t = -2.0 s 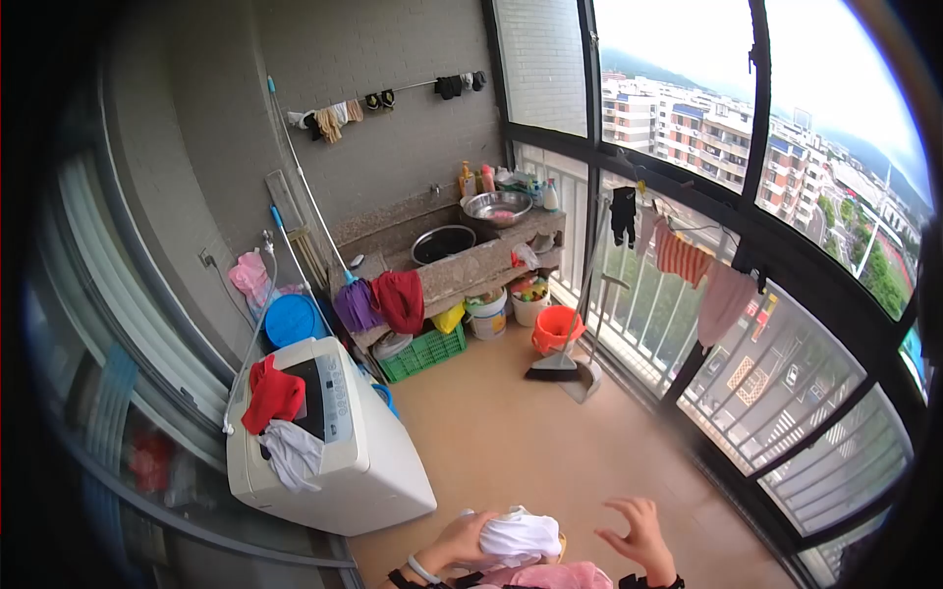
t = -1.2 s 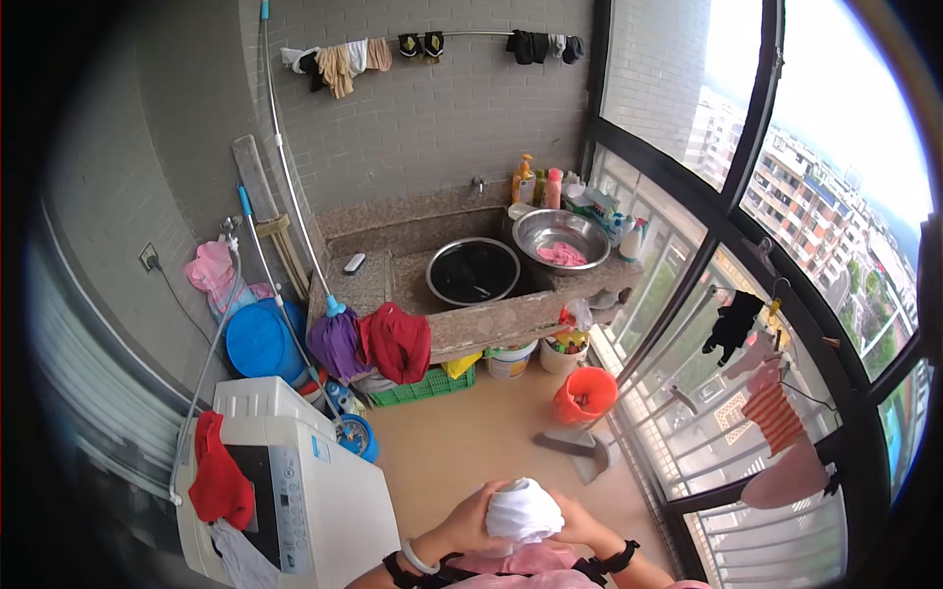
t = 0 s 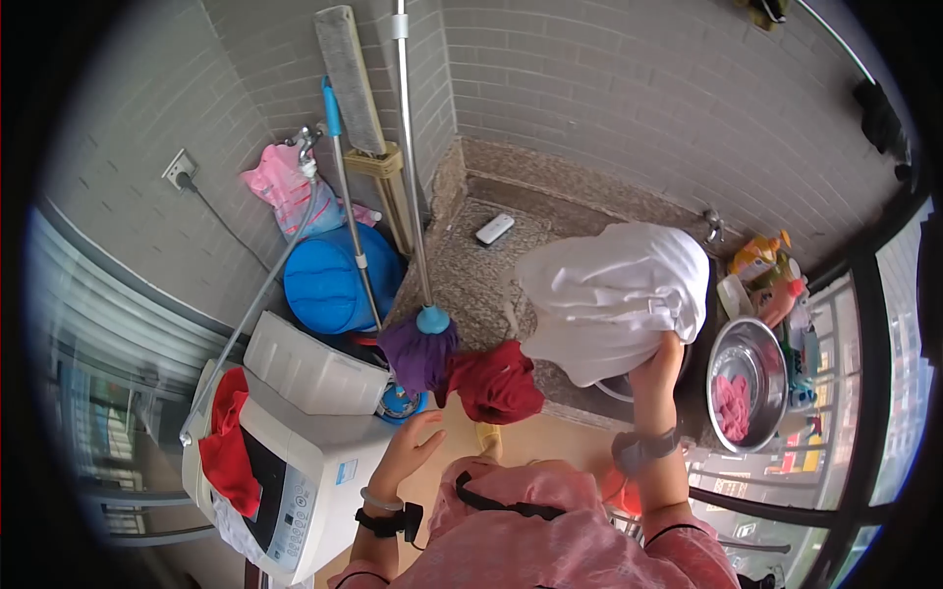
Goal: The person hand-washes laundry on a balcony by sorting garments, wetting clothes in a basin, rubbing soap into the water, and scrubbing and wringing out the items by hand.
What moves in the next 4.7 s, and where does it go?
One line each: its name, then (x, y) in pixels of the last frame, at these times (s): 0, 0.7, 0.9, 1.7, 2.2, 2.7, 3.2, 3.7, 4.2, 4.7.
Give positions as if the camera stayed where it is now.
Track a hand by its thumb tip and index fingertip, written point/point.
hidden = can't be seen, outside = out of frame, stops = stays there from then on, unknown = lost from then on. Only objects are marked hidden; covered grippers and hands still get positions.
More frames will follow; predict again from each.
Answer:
white printed T-shirt: (616, 299) (498, 260) stops
purple-headed mop: (430, 327) (430, 327) (428, 325) (380, 420) (394, 439) (379, 386) (384, 382) (399, 375) stops
dark red garment: (495, 383) (495, 383) (495, 383) (495, 383) (495, 383) (495, 383) (495, 383) (495, 383) (496, 378) (468, 355)
left hand: (444, 432)/(438, 413) (409, 187)/(396, 169) (415, 135)/(423, 139) (203, 476)/(230, 461) (313, 385)/(319, 390) (340, 349)/(335, 353) (330, 325)/(325, 331) (470, 372)/(453, 348) (471, 360)/(482, 342) (454, 335)/(442, 299)
right hand: (649, 322)/(652, 295) (579, 414)/(575, 399) (584, 410)/(580, 395) (543, 370)/(535, 361) (539, 374)/(531, 363) (574, 380)/(567, 372) (574, 400)/(572, 390) (590, 412)/(586, 401) (591, 409)/(590, 392) (517, 325)/(518, 296)

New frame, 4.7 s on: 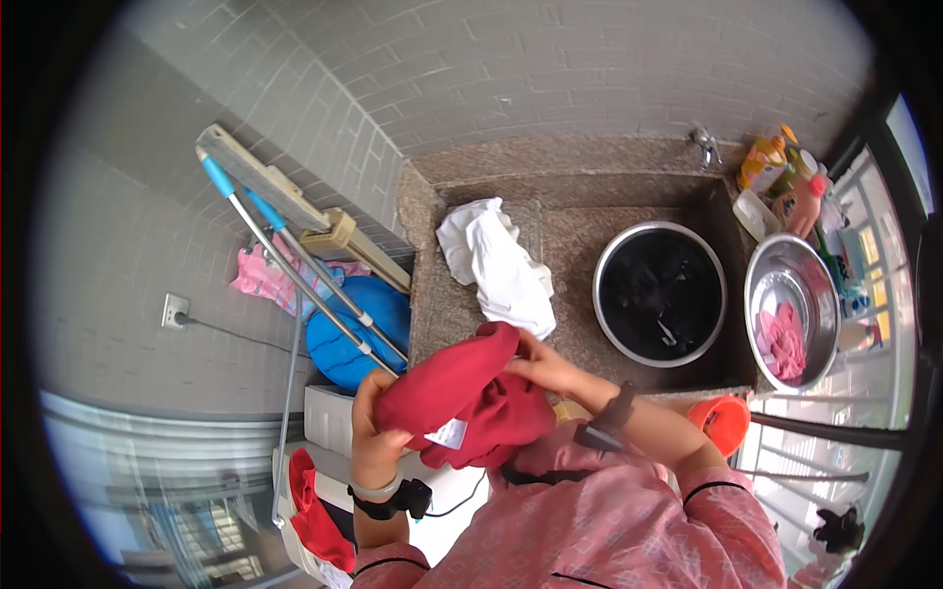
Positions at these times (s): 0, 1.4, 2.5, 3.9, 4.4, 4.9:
dark red garment: (469, 401) (486, 355) (436, 288) (458, 383) (498, 309) (563, 173)
left hand: (409, 429)/(397, 389) (503, 451)/(500, 394) (493, 384)/(428, 338) (370, 454)/(386, 405) (392, 379)/(388, 358) (422, 367)/(433, 352)
right hand: (506, 359)/(501, 324) (442, 376)/(429, 372) (316, 398)/(264, 334) (476, 391)/(469, 399) (584, 196)/(577, 232) unknown

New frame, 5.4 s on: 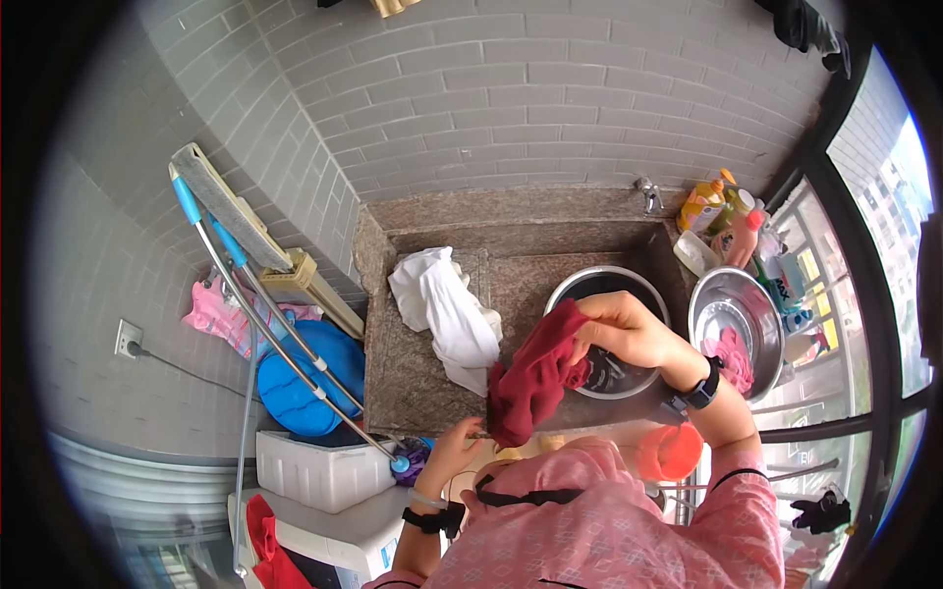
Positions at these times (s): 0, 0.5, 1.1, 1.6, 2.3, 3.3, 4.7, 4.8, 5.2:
white printed T-shirt: (446, 314) (446, 314) (446, 314) (446, 270) (457, 279) (513, 201) (528, 258) (541, 272) (496, 279)
dark red garment: (535, 375) (549, 178) (528, 262) stops
left hand: (482, 438)/(478, 417) (481, 419)/(474, 402) (450, 366)/(436, 348) (432, 304)/(436, 303) (299, 324)/(337, 280) (309, 288)/(341, 244) (585, 374)/(596, 375) (590, 415)/(597, 401) (406, 302)/(428, 294)
right hand: (577, 325)/(567, 335) (611, 32)/(585, 27) (590, 244)/(587, 230) (623, 341)/(618, 327) (469, 360)/(456, 349) (499, 329)/(498, 317) (489, 338)/(471, 330) (487, 330)/(468, 323) (576, 282)/(547, 281)

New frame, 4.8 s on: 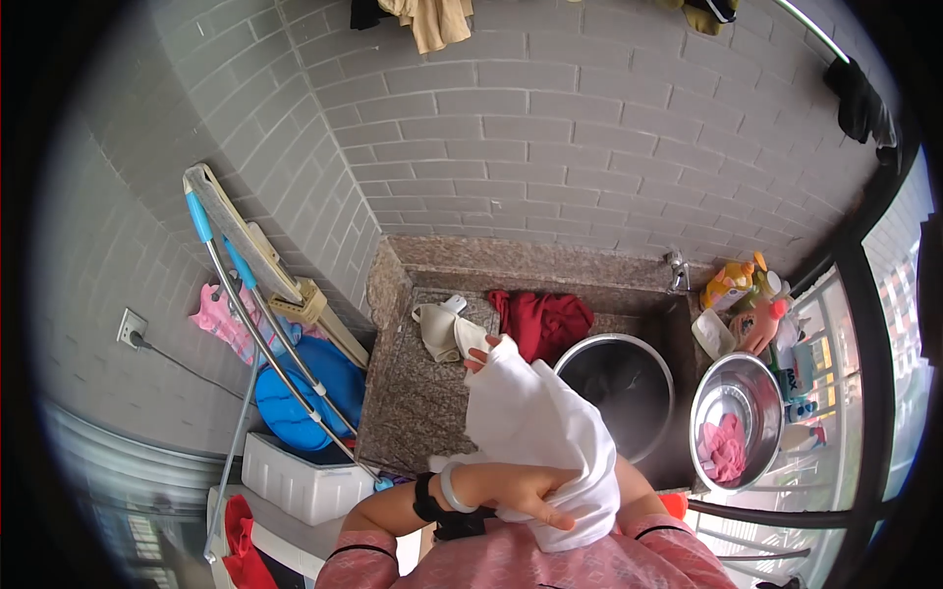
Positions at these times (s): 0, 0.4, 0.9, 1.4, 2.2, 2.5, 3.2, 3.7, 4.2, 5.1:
white printed T-shirt: (542, 434) (513, 416) (600, 308) (455, 404) (464, 398) (495, 387) (511, 413) (482, 402) (476, 399) (440, 404)
left hand: (569, 520)/(580, 501) (410, 368)/(434, 359) (477, 387)/(478, 367) (368, 369)/(459, 344) (339, 389)/(372, 356) (372, 374)/(368, 356) (520, 443)/(532, 398) (452, 378)/(484, 352) (342, 387)/(379, 347) (270, 426)/(283, 372)
right hand: (487, 412)/(470, 399) (585, 385)/(556, 375) (767, 193)/(754, 112) (528, 405)/(514, 420) (585, 356)/(561, 353) (627, 346)/(584, 343) (537, 360)/(517, 372) (583, 422)/(579, 386) (668, 369)/(656, 366) (639, 370)/(642, 357)

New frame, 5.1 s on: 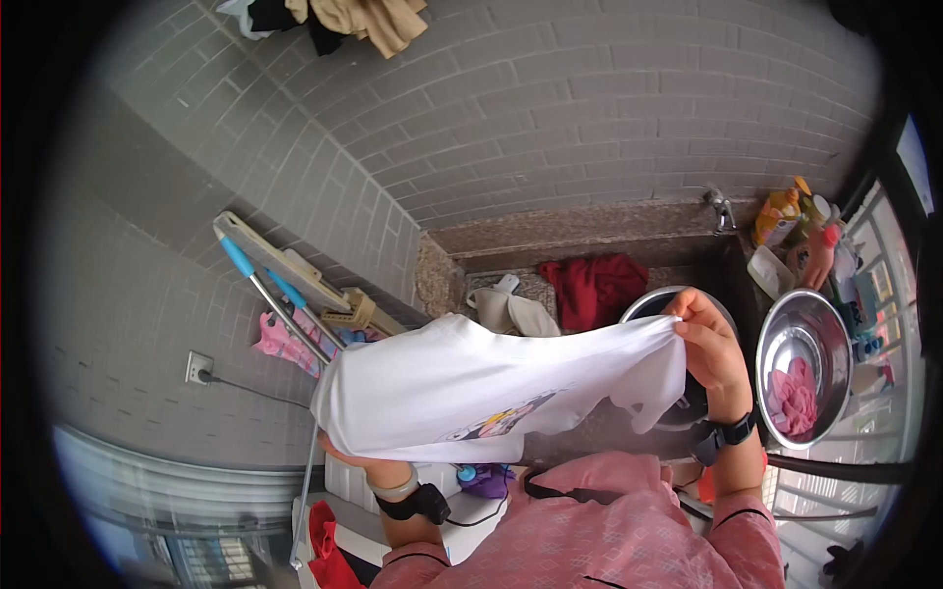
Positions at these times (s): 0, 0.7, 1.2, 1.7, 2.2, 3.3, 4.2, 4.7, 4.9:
white printed T-shirt: (494, 386) (491, 353) (547, 308) (517, 374) (530, 375) stops
wet black garment: (681, 401) (681, 401) (681, 401) (681, 401) (681, 401) (681, 401) (709, 345) (694, 347) (706, 338)
left hand: (324, 427)/(331, 377) (333, 441)/(338, 387) (511, 465)/(520, 449) (451, 423)/(439, 400) (598, 418)/(620, 387) (640, 432)/(631, 421) (592, 401)/(595, 393) (615, 396)/(617, 383) (619, 366)/(624, 359)
right hand: (677, 324)/(679, 310) (673, 211)/(672, 189) (492, 159)/(491, 135) (447, 391)/(429, 367) (624, 333)/(622, 329) (664, 300)/(662, 292) (644, 390)/(649, 374) (654, 361)/(659, 331) (693, 337)/(691, 315)

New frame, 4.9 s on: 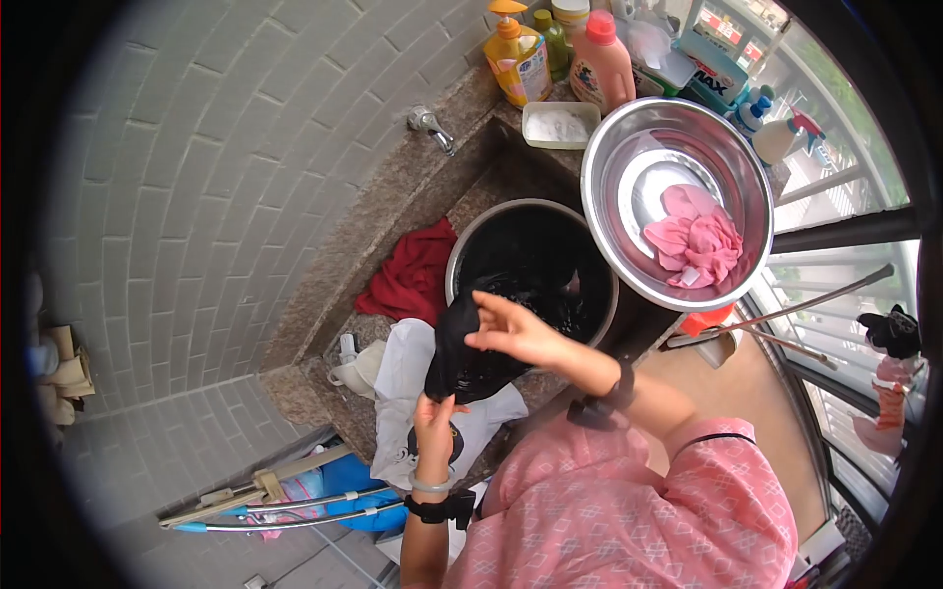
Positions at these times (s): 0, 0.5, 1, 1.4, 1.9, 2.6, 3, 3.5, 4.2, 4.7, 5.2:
wet black garment: (471, 350) (405, 391) (440, 400) (435, 372) (506, 353) (448, 394) (468, 380) (469, 370) (473, 369) (484, 383) (482, 388)
left hand: (446, 390)/(447, 378) (324, 466)/(321, 416) (426, 445)/(405, 407) (370, 410)/(356, 398) (429, 382)/(437, 373) (421, 437)/(408, 400) (420, 432)/(409, 399) (493, 454)/(481, 410) (463, 411)/(447, 393) (460, 382)/(464, 372) (426, 379)/(468, 369)
right hand: (473, 336)/(464, 297) (504, 354)/(494, 328) (469, 374)/(425, 350) (530, 342)/(513, 321) (582, 362)/(571, 350) (480, 354)/(483, 365) (522, 288)/(510, 301) (481, 392)/(469, 376) (480, 404)/(484, 390) (491, 438)/(496, 416) (486, 401)/(492, 389)

